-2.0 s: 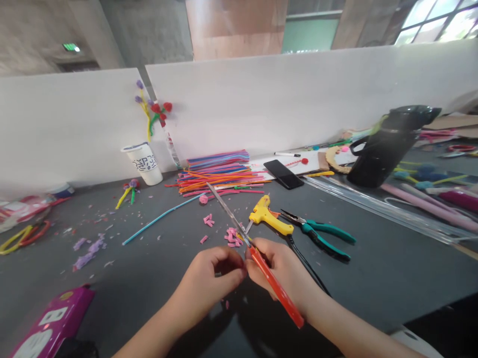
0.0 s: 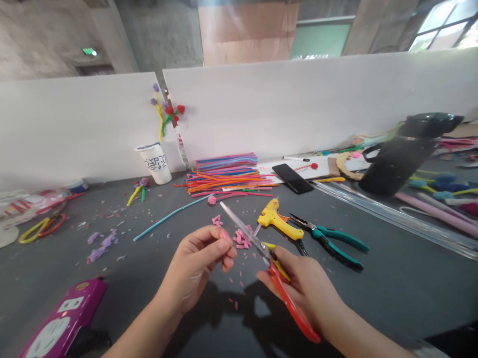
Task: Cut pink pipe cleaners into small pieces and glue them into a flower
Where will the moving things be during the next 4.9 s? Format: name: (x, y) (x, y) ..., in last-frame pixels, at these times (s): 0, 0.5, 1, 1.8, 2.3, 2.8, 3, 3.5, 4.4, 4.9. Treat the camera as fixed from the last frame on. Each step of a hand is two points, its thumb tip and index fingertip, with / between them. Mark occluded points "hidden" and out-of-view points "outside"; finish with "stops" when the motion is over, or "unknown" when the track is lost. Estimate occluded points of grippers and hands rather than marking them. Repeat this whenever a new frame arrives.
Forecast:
scissors with red and yellow handles: (268, 261) (268, 248) (280, 239) (261, 258) (260, 258) (260, 257) (264, 255) (274, 239) (273, 240) (274, 236)
small pink pipe cleaner piece: (225, 236) (238, 247) (249, 257) (216, 227) (215, 227) (212, 227) (216, 224) (235, 235) hidden hidden
left hand: (231, 240)/(230, 246) (261, 276)/(262, 282) (254, 261)/(250, 264) (219, 232)/(219, 236) (218, 232)/(219, 235) (217, 231)/(217, 233) (219, 231)/(219, 233) (234, 241)/(236, 240) (221, 238)/(223, 239) (230, 242)/(236, 247)
right hand: (258, 270)/(277, 277) (256, 267)/(261, 271) (262, 252)/(269, 260) (253, 276)/(270, 265) (253, 273)/(271, 269) (259, 270)/(275, 271) (258, 267)/(277, 271) (263, 250)/(291, 259) (264, 251)/(287, 260) (267, 249)/(283, 258)

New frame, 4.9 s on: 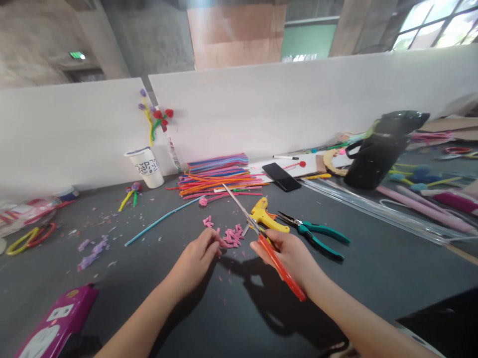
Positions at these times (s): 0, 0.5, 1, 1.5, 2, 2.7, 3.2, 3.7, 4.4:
scissors with red and yellow handles: (260, 234) (246, 234) (238, 236) (241, 234) (256, 232) (232, 231) (243, 225) (276, 220) (279, 221)
pink fuzz trimmings: hidden hidden hidden hidden hidden (222, 250) (220, 249) (225, 283) outside
left hand: (219, 242)/(225, 247) (226, 242)/(231, 246) (225, 239)/(228, 245) (226, 239)/(228, 244) (220, 245)/(227, 248) (220, 250)/(222, 257) (217, 249)/(223, 253) (223, 282)/(232, 273) outside
right hand: (252, 247)/(268, 255) (258, 252)/(252, 246) (251, 249)/(242, 240) (250, 250)/(243, 243) (265, 251)/(258, 246) (241, 246)/(238, 242) (251, 243)/(243, 235) (278, 238)/(270, 230) (278, 240)/(272, 232)

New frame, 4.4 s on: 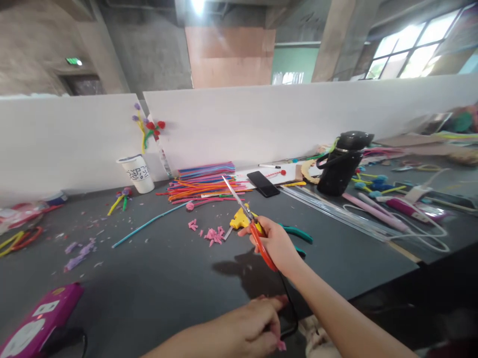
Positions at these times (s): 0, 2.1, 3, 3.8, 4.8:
scissors with red and yellow handles: (252, 222) (259, 224) (221, 241) (232, 250) (235, 246)
left hand: (282, 340)/(291, 354) outside (224, 263)/(223, 263) (202, 234)/(200, 238) (225, 255)/(224, 271)
right hand: (250, 238)/(246, 231) (250, 242)/(255, 241) (225, 258)/(228, 255) (225, 266)/(241, 261) (220, 258)/(224, 257)

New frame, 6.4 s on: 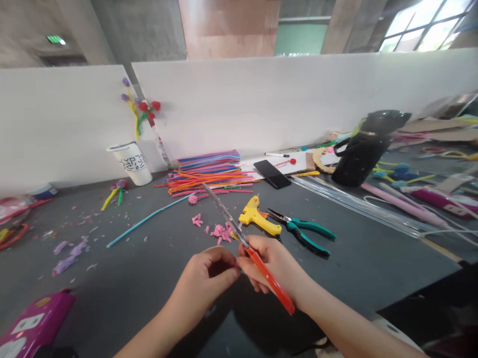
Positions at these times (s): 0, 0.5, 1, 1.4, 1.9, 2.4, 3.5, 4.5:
scissors with red and yellow handles: (247, 247) (239, 242) (241, 251) (237, 253) (236, 253) (236, 253) (245, 243) (240, 255)
small pink pipe cleaner piece: (236, 245) (221, 243) (192, 221) (190, 222) (188, 223) (187, 222) (236, 265) (190, 224)
left hand: (240, 269)/(239, 271) (224, 250)/(222, 255) (196, 227)/(196, 231) (191, 228)/(192, 228) (191, 228)/(191, 228) (189, 227)/(190, 228) (237, 272)/(239, 271) (196, 231)/(195, 231)
right hand: (241, 265)/(244, 264) (243, 258)/(247, 256) (240, 268)/(249, 261) (229, 270)/(244, 259) (228, 270)/(245, 260) (229, 269)/(248, 264) (238, 260)/(241, 262) (229, 275)/(248, 265)

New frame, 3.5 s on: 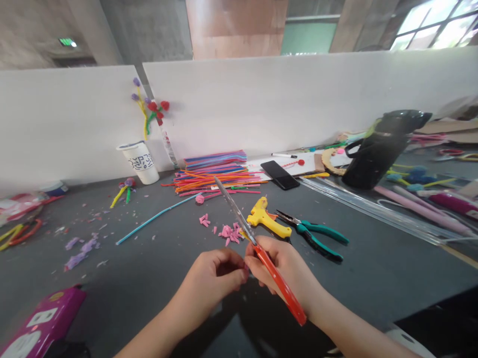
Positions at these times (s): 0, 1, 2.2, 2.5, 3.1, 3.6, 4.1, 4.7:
scissors with red and yellow handles: (255, 245) (249, 257) (248, 255) (259, 251) (257, 244) (254, 253) (250, 256) (250, 257)
small pink pipe cleaner piece: (246, 267) (201, 224) (198, 223) (219, 235) (249, 271) (215, 233) (201, 225) (200, 225)
left hand: (248, 274)/(249, 274) (207, 232)/(206, 232) (204, 229)/(204, 230) (225, 240)/(225, 244) (251, 271)/(250, 270) (218, 237)/(217, 240) (208, 232)/(208, 232) (208, 232)/(207, 232)
right hand: (248, 262)/(251, 264) (239, 277)/(258, 267) (246, 265)/(263, 269) (246, 260)/(262, 267) (248, 260)/(253, 265) (245, 274)/(266, 268) (240, 279)/(259, 267) (242, 275)/(261, 270)

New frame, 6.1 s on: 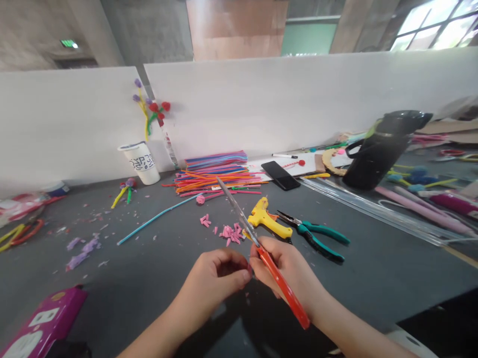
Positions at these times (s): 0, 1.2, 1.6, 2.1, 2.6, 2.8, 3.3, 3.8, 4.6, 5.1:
scissors with red and yellow handles: (258, 247) (252, 257) (251, 256) (251, 256) (262, 240) (266, 238) (265, 235) (259, 242) (255, 243) (255, 246)
small pink pipe cleaner piece: (250, 271) (201, 224) (202, 224) (201, 225) (228, 245) (222, 241) hidden hidden hidden hidden
small pink pipe cleaner piece: hidden hidden hidden hidden (205, 222) (205, 222) (205, 222) (206, 225) (206, 234) (201, 234)
left hand: (251, 274)/(253, 273) (210, 234)/(212, 236) (209, 233)/(210, 237) (208, 232)/(208, 234) (232, 247)/(231, 252) (222, 246)/(224, 253) (206, 227)/(213, 226) (203, 228)/(208, 230) (205, 232)/(207, 239) (197, 229)/(203, 231)
right hand: (253, 266)/(258, 268) (245, 272)/(260, 266) (247, 267)/(261, 265) (251, 268)/(266, 272) (250, 254)/(259, 260) (254, 250)/(264, 257) (255, 249)/(268, 257) (253, 258)/(275, 263) (252, 260)/(272, 266) (251, 263)/(272, 266)

